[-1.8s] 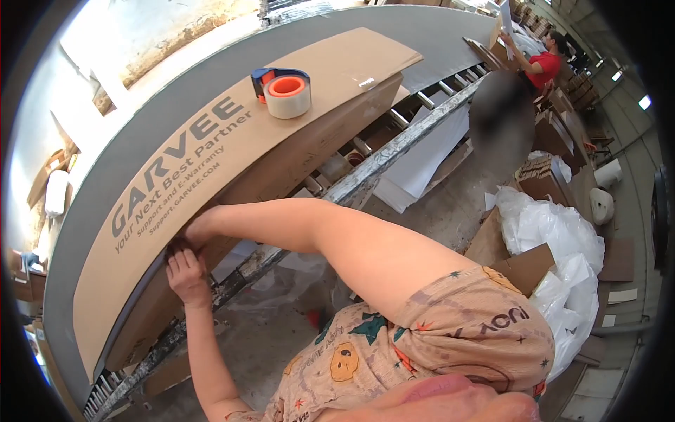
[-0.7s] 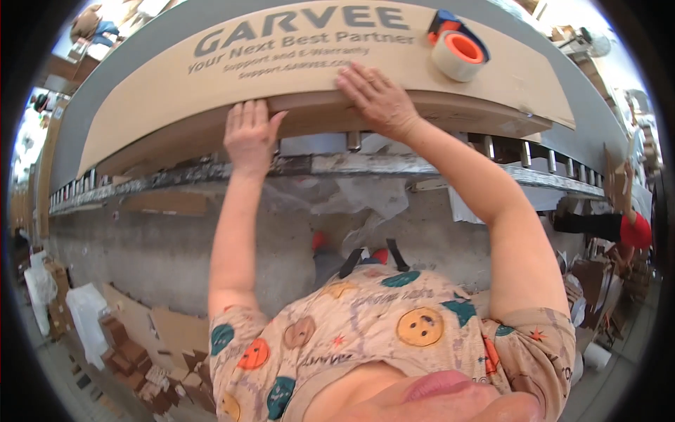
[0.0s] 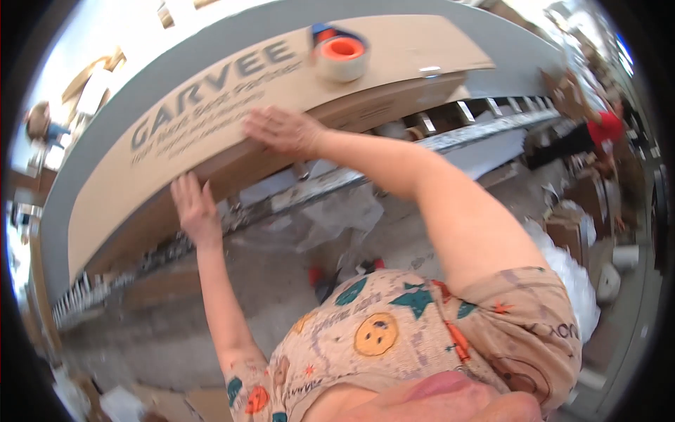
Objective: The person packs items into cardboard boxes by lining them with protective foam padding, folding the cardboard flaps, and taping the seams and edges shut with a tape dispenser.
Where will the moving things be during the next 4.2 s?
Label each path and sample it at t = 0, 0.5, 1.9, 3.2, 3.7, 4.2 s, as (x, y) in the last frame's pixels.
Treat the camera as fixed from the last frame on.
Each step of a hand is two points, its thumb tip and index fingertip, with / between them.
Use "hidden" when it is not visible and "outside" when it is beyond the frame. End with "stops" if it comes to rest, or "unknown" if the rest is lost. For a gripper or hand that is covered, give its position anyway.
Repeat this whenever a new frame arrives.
long GARVEE cardboard box: (237, 127) (239, 125) (211, 140) (202, 150) (190, 154) (172, 169)
blue and orange tape dispenser: (340, 54) (340, 54) (340, 54) (340, 54) (296, 73) (372, 86)
left hand: (205, 183)/(189, 175) (193, 202)/(174, 193) (242, 171)/(220, 152) (239, 174)/(211, 139) (235, 169)/(208, 146) (233, 164)/(215, 142)
right hand: (270, 148)/(246, 127) (256, 161)/(233, 143) (218, 138)/(215, 123) (173, 102)/(178, 94) (264, 55)/(297, 55) (341, 85)/(345, 90)

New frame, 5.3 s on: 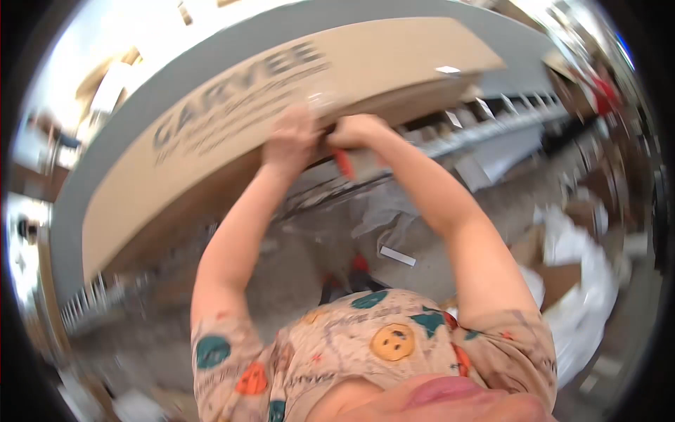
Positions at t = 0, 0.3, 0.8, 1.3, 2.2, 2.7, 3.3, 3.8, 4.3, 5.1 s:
long GARVEE cardboard box: (264, 127) (274, 114) (231, 134) (216, 155) (135, 221) (130, 230) (130, 238) (117, 237) (125, 229) (140, 232)
blue and orange tape dispenser: (353, 158) (334, 166) (329, 132) (298, 76) stops
left hand: (314, 135)/(305, 112) (299, 146)/(297, 82) (189, 206)/(163, 182) (162, 238)/(135, 224) (132, 267)/(113, 261) (124, 262)/(112, 260) (126, 275)/(110, 272) (126, 264)/(102, 256) (130, 259)/(112, 254) (105, 254)/(112, 262)
right hand: (334, 160)/(343, 157) (320, 170)/(323, 157) (323, 124)/(320, 119) (344, 42)/(347, 54) (132, 221)/(124, 204) (134, 250)/(111, 241) (135, 255)/(115, 245) (69, 208)/(88, 199) (123, 212)/(118, 193) (105, 170)/(116, 159)

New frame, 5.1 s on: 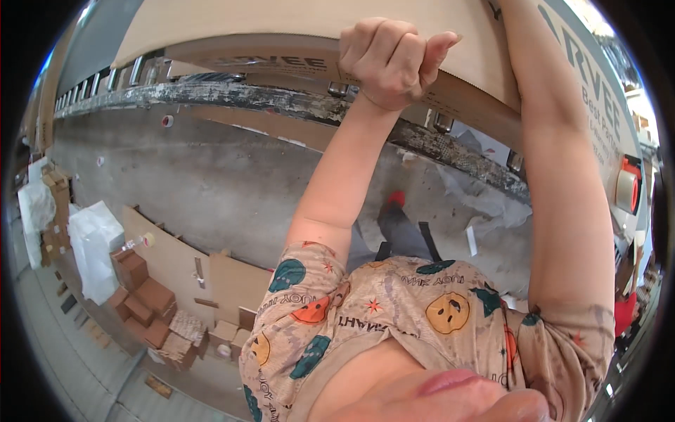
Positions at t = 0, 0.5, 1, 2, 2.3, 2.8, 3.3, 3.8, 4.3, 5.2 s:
long GARVEE cardboard box: (464, 63) (480, 66) (472, 54) (467, 49) (430, 32) (411, 25) (424, 19) outside (149, 31) outside
blue and orange tape dispenser: (628, 188) (628, 188) (628, 188) (609, 160) (535, 163) (411, 126) (382, 126) (320, 162) (94, 16) (187, 116)
left hand: (456, 33)/(416, 46) (463, 102)/(467, 40) (427, 79)/(454, 25) (407, 67)/(416, 19) (413, 69)/(417, 19) (397, 62)/(403, 20) (353, 53)/(415, 15) (161, 51)/(148, 21) (154, 55)/(145, 36) (171, 65)/(144, 35)
right hand: outside outside (491, 30)/(505, 14) (609, 170)/(601, 170) (570, 179)/(549, 146) (394, 133)/(451, 104) (362, 102)/(397, 93) (313, 142)/(351, 118) unknown

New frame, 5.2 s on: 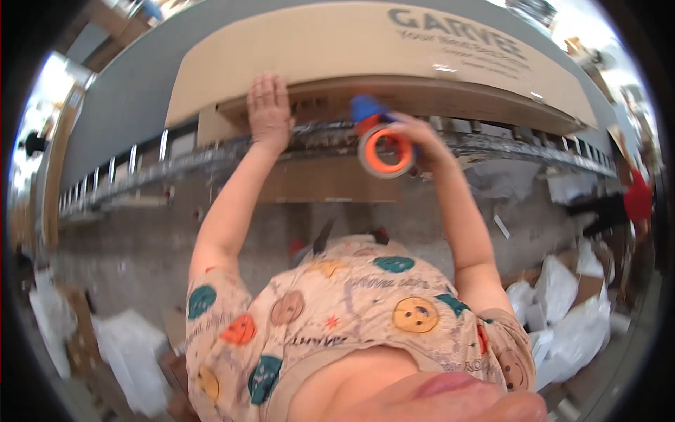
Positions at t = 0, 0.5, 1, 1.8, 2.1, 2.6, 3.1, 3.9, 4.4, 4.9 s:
long GARVEE cardboard box: (432, 69) (394, 61) stops
blue and orange tape dispenser: (383, 140) (400, 141) (356, 103) (366, 114) (381, 99) (366, 110) (307, 88) (292, 95) (261, 107) (241, 130)
left hand: (300, 112)/(283, 75) (357, 118)/(375, 126) (295, 107)/(323, 116) (322, 101)/(331, 109) (295, 96)/(320, 105) (327, 101)/(335, 104) (183, 107)/(181, 110) (175, 119)/(177, 124) (171, 119)/(155, 136) (166, 108)/(151, 139)
right hand: (396, 127)/(385, 118) (418, 162)/(401, 116) (390, 115)/(357, 78) (399, 128)/(369, 100) (415, 115)/(384, 86) (400, 125)/(368, 102) (335, 98)/(299, 75) (316, 106)/(283, 84) (279, 117)/(266, 101) (269, 131)/(262, 123)

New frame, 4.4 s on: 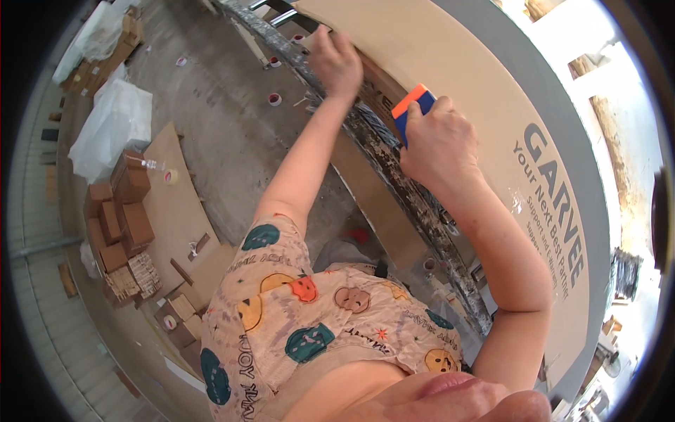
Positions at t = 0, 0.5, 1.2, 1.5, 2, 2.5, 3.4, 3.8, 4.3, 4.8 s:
long GARVEE cardboard box: (506, 185) (506, 185) (506, 185) (506, 185) (506, 185) (498, 168) (502, 242) (497, 277) (486, 290) (487, 271)
blue and orange tape dispenser: (416, 114) (380, 102) (547, 383) (545, 383) (566, 390) (526, 403) stops
left hand: (351, 33)/(324, 27) (353, 18)/(315, 21) (549, 306)/(564, 290) (539, 356)/(558, 345) (548, 353)/(557, 345) (512, 258)/(528, 231) (509, 375)/(496, 355) (482, 373)/(501, 367) (485, 370)/(494, 372) (492, 357)/(505, 357)
right hand: (420, 140)/(426, 118) (402, 139)/(405, 127) (536, 390)/(549, 380) (532, 391)/(547, 377) (571, 376)/(576, 369) (597, 272)/(587, 262) (559, 326)/(562, 314) (540, 338)/(551, 328) (525, 338)/(525, 351) (526, 334)/(529, 338)

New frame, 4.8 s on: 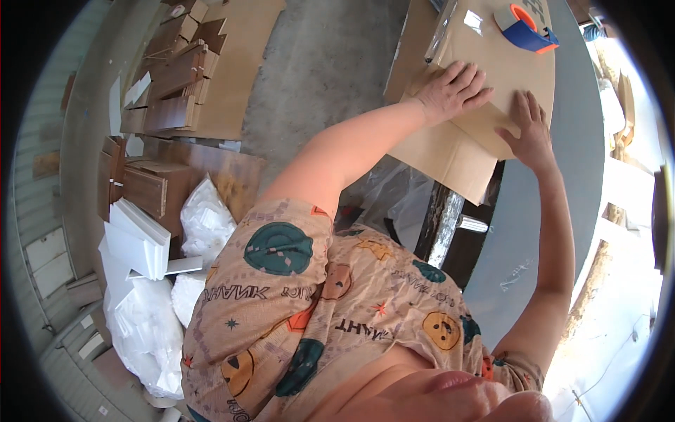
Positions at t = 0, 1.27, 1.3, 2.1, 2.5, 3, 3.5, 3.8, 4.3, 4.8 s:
long GARVEE cardboard box: (485, 69) (506, 48) (509, 46) outside (492, 20) (498, 38) (494, 40) (485, 23) (477, 1) outside
blue and orange tape dispenser: (525, 28) (525, 28) (525, 28) outside (551, 45) (514, 5) (486, 52) (492, 56) (579, 93) (546, 43)
left hand: (465, 97)/(487, 88) (476, 85)/(499, 51) (474, 80)/(500, 46) (469, 77)/(491, 44) (474, 68)/(494, 39) (481, 63)/(490, 26) (471, 60)/(513, 47) (472, 52)/(514, 33) (511, 71)/(529, 56) (503, 64)/(522, 54)
right hand: (513, 125)/(525, 87) (495, 94)/(479, 101) (493, 91)/(478, 100) outside/(513, 23) (553, 73)/(548, 83) (522, 21)/(534, 35) (483, 75)/(491, 85) (472, 71)/(478, 79) (568, 112)/(557, 105) (543, 102)/(530, 97)

